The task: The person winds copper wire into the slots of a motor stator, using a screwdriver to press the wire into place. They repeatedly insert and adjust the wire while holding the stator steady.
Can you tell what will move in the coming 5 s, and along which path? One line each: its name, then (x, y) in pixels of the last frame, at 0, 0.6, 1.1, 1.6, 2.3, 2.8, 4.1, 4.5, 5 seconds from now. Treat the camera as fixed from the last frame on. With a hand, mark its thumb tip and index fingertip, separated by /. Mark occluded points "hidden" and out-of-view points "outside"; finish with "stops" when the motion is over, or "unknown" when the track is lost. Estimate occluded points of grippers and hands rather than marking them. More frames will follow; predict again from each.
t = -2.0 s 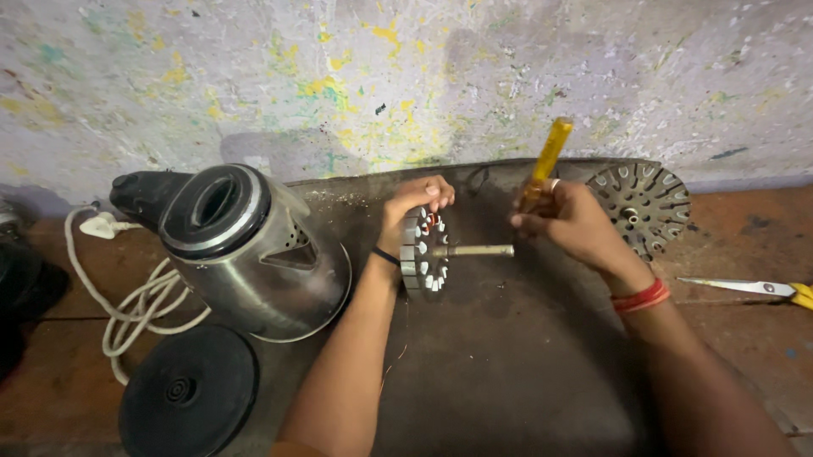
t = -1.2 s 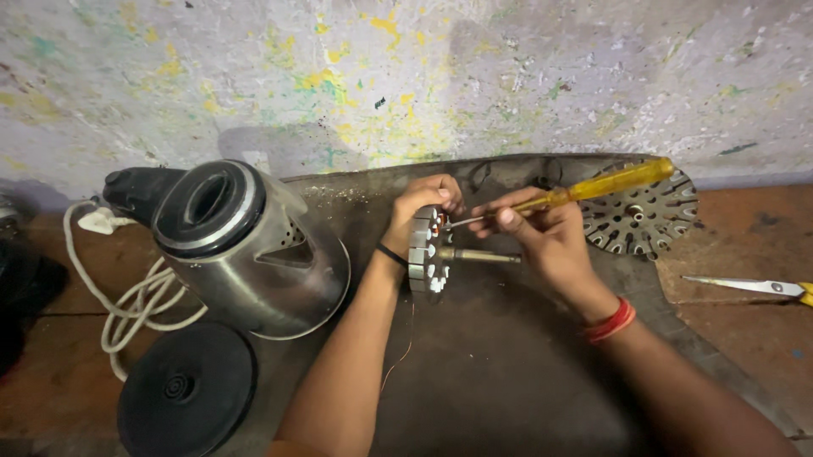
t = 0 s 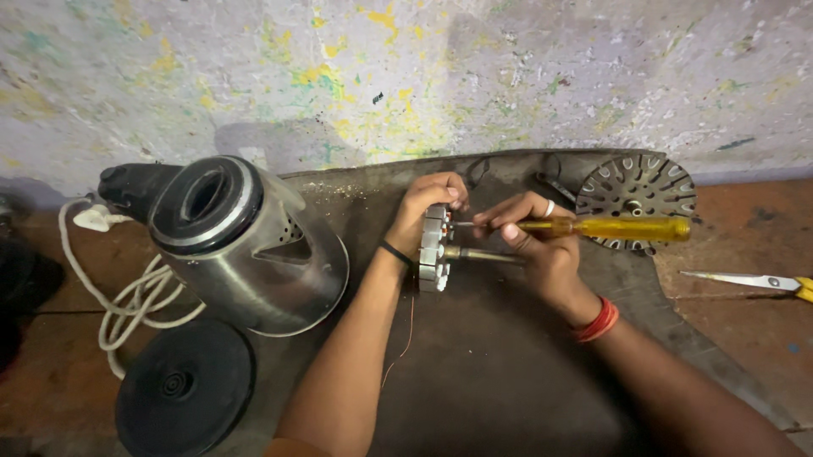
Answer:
motor stator with white slot liners and copper coil: (434, 250) (438, 248) (468, 241) (473, 233) (480, 236) (486, 239) (487, 241) (488, 241) (484, 234)
yellow-handled screwdriver: (572, 227) (575, 216) (613, 139) (557, 238) stops
thin copper wire: (409, 340) (408, 338) (439, 319) (492, 293) (487, 293) (470, 303) (506, 276) (501, 280) (495, 284)
left hand: (448, 193)/(452, 207) (452, 190)/(456, 205) (462, 174)/(444, 197) (469, 177)/(458, 193) (482, 192)/(487, 185) (501, 230)/(500, 202) (488, 224)/(512, 199) (481, 219)/(501, 198) (477, 192)/(484, 193)
right hand: (504, 223)/(503, 225) (506, 216)/(505, 218) (576, 169)/(577, 176) (530, 193)/(553, 222) (503, 310)/(477, 304) (472, 329)/(478, 334) (521, 191)/(518, 203) (517, 191)/(509, 200) (520, 188)/(526, 195)

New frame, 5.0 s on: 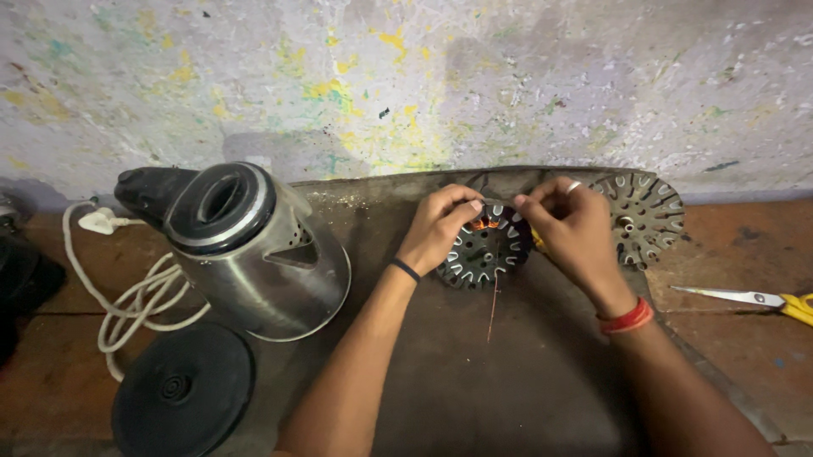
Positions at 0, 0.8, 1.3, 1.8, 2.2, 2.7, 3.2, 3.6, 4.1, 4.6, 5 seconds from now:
thin copper wire: (494, 294) (499, 309) (502, 302) (510, 309) (504, 304) (503, 306) (520, 320) (515, 332) (484, 270) (457, 296) (469, 289)
left hand: (478, 204)/(484, 205) (478, 196)/(467, 220) (475, 199)/(480, 216) (480, 203)/(485, 198) (488, 227)/(492, 194) (496, 227)/(490, 196) (489, 228)/(490, 213) (488, 225)/(491, 210) (491, 225)/(493, 200) stops
right hand: (519, 202)/(525, 209) (500, 244)/(499, 232) (507, 234)/(509, 224) (512, 250)/(509, 238) (512, 237)/(513, 226) (509, 235)/(510, 226) (520, 260)/(515, 252) (511, 282)/(505, 275) (489, 331)/(478, 327) (454, 425)/(401, 361) (641, 428)/(497, 374)

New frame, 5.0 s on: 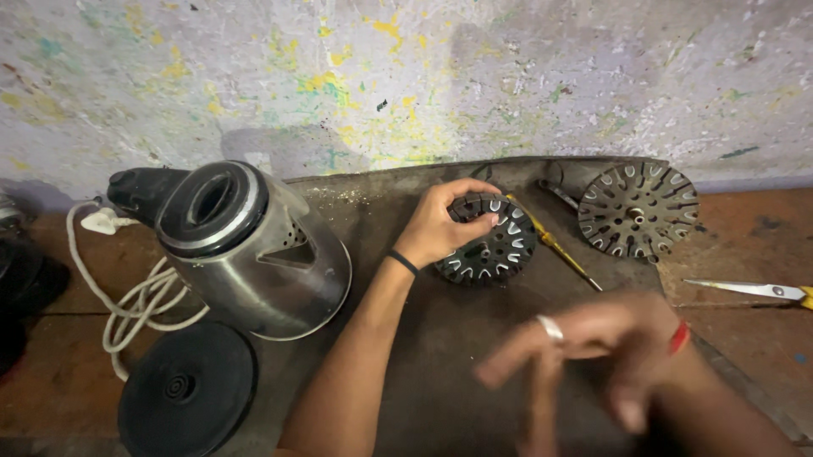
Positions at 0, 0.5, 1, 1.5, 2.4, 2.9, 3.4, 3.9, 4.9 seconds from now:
thin copper wire: (471, 286) (485, 278) (496, 271) (481, 292) (511, 315) (522, 286) (520, 286) (533, 287) (504, 297)
left hand: (494, 221)/(496, 197) (494, 211)/(499, 193) (496, 222)/(499, 195) (496, 221)/(496, 198) (470, 225)/(490, 226) (490, 218)/(508, 178) (491, 217)/(501, 162) (499, 225)/(514, 175) (477, 201)/(483, 195)
right hand: (647, 429)/(498, 373) (515, 212)/(523, 250) (495, 262)/(497, 263) (477, 347)/(472, 351) (503, 253)/(499, 253) (515, 198)/(517, 197) (518, 197)/(516, 200) (520, 200)/(516, 202) (509, 213)/(514, 208)

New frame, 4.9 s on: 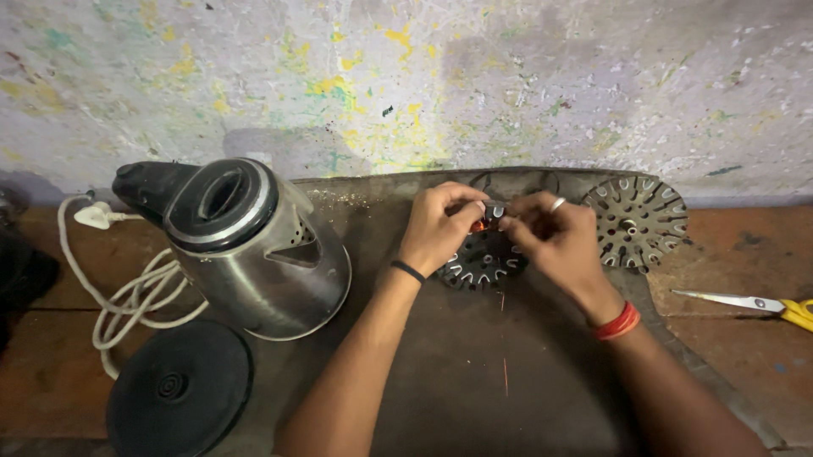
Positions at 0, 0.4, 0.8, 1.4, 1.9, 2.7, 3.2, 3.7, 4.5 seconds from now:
thin copper wire: (503, 302) (514, 309) (515, 323) (531, 342) (507, 365) (476, 317) hidden hidden (534, 287)
left hand: (478, 207)/(484, 201) (489, 206)/(482, 217) (494, 230)/(482, 222) (495, 231)/(498, 202) (495, 231)/(495, 204) (490, 227)/(489, 208) (494, 229)/(493, 207) (492, 221)/(495, 205) (494, 245)/(499, 196)
right hand: (510, 220)/(514, 215) (496, 249)/(506, 246) (506, 255)/(502, 249) (510, 285)/(504, 291) (480, 344)/(481, 347) (461, 388)/(452, 389) (539, 418)/(470, 393) (519, 240)/(497, 279) (520, 257)/(503, 233)

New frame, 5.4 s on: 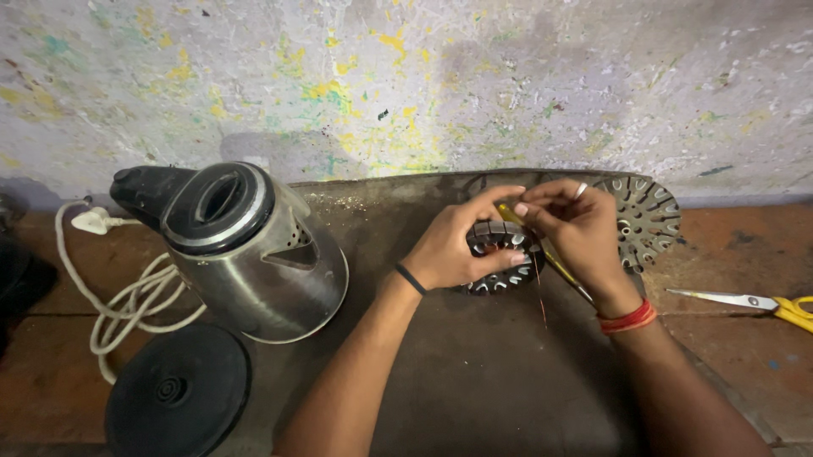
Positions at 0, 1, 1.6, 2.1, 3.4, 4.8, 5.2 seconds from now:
thin copper wire: (539, 286) (534, 312) (528, 321) (548, 306) (559, 309) (494, 255) (491, 254)
left hand: (521, 260)/(523, 188) (502, 240)/(506, 219) (478, 211)/(484, 216) (482, 209)/(497, 190) (487, 219)/(486, 189) (488, 236)/(495, 204) (489, 227)/(493, 206)
right hand: (524, 207)/(526, 199) (522, 211)/(518, 203) (499, 256)/(518, 273) (500, 237)/(513, 263) (495, 253)/(509, 266) (485, 281)/(497, 284) (483, 283)/(495, 285)

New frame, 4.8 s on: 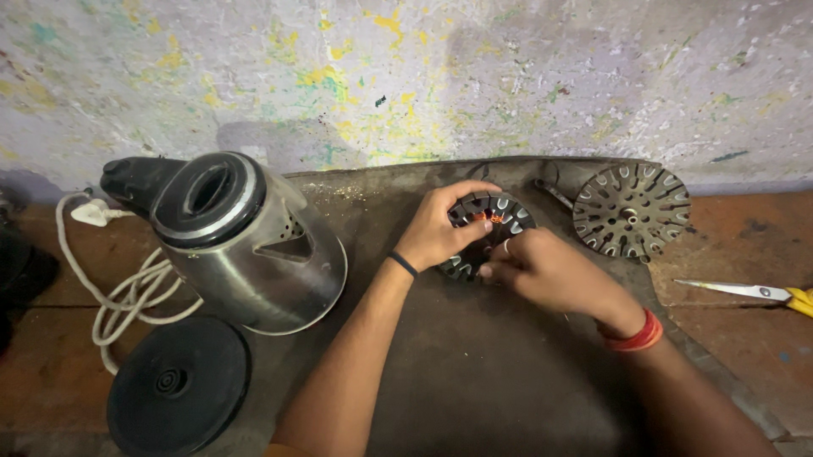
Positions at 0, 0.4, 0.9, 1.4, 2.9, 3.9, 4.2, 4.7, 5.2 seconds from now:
thin copper wire: (494, 248) (491, 247) hidden hidden hidden (540, 278) (541, 278) (543, 281) (533, 293)
left hand: (488, 228)/(495, 196) (489, 219)/(493, 197) (491, 217)/(489, 198) (493, 220)/(491, 198) (497, 217)/(492, 198) (494, 231)/(507, 213) (502, 230)/(509, 216) (509, 241)/(507, 203) (502, 236)/(510, 214)
right hand: (485, 273)/(498, 276) (483, 276)/(496, 278) (522, 227)/(522, 245) (490, 302)/(488, 307) (497, 282)/(484, 283) (525, 196)/(521, 196) stops

